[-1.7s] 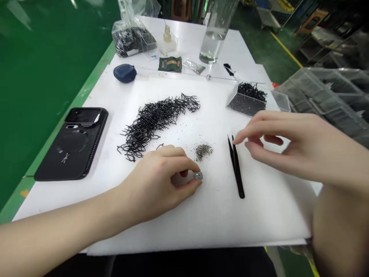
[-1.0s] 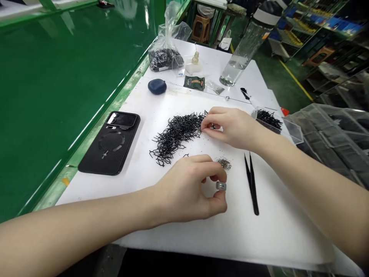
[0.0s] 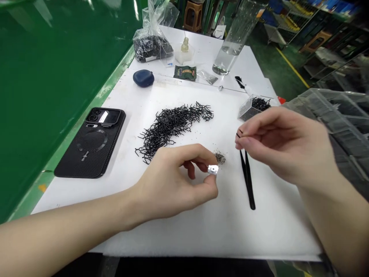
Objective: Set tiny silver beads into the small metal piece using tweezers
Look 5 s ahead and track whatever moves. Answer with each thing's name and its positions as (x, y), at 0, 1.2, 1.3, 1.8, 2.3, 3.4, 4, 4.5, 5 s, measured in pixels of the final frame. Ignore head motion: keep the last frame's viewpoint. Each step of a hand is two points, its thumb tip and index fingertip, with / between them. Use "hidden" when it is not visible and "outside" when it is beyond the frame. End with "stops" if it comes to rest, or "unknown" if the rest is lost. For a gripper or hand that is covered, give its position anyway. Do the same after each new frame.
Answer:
small silver metal piece: (213, 169) (216, 154) (216, 153) (218, 154) (219, 155) (223, 160) stops
small black forked wire part: (239, 135) (245, 148) (256, 147) (237, 152) (235, 156) (236, 163) (236, 164) (235, 162) (235, 160)
left hand: (210, 176)/(218, 171) (219, 168)/(224, 149) (219, 167)/(224, 148) (222, 166)/(224, 149) (227, 161)/(223, 150) (238, 168)/(224, 155) stops
right hand: (233, 139)/(240, 134) (238, 151)/(252, 149) (238, 151)/(255, 146) (234, 154)/(244, 155) (228, 159)/(250, 141) (228, 163)/(243, 163) (227, 164)/(240, 168) (229, 163)/(242, 169) (230, 161)/(244, 162)

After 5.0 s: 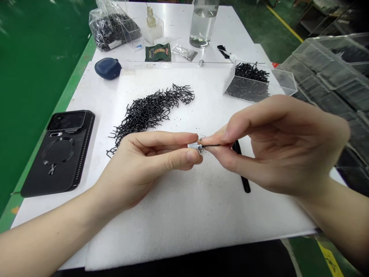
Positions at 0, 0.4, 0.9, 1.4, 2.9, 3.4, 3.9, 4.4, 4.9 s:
small silver metal piece: (195, 147) (191, 140) (195, 159) (198, 173) (198, 173) (198, 173) (198, 173) (198, 173) (200, 170)
small black forked wire part: (212, 145) (221, 136) (225, 125) (221, 127) (233, 120) (258, 80) hidden hidden hidden
left hand: (213, 155)/(197, 141) (205, 148)/(195, 133) (208, 185)/(210, 189) (202, 175)/(222, 141) (192, 148)/(200, 112) (155, 107)/(169, 168) unknown
right hand: (208, 148)/(220, 147) (212, 140)/(235, 132) (190, 144)/(212, 84) (213, 133)/(237, 116) (220, 128)/(255, 111) (248, 89)/(275, 68) (275, 70)/(268, 66) (231, 131)/(241, 122) (256, 96)/(245, 104)

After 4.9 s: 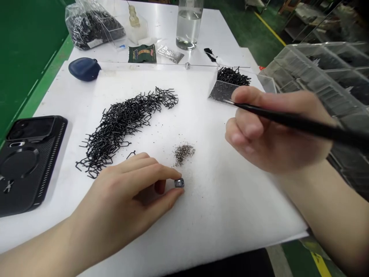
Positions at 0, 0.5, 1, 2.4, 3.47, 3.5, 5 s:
black tweezers: (300, 123) (255, 122) (239, 129) (231, 141) (232, 139) (232, 139) (230, 147)
left hand: (179, 186)/(183, 184) (175, 183)/(178, 184) (172, 181)/(179, 184) (174, 183)/(177, 189) (173, 184)/(179, 188) (173, 184)/(179, 188) (174, 178)/(178, 184)
right hand: (231, 107)/(220, 114) (201, 134)/(190, 142) (193, 152)/(192, 149) (191, 158)/(194, 153) (192, 158)/(194, 156) (193, 157)/(194, 156) (193, 169)/(194, 165)

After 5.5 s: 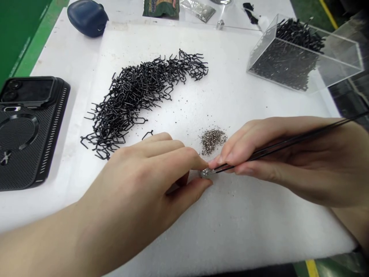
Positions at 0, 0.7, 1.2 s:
left hand: (202, 168)/(202, 177) (199, 170)/(198, 177) (209, 177)/(202, 174)

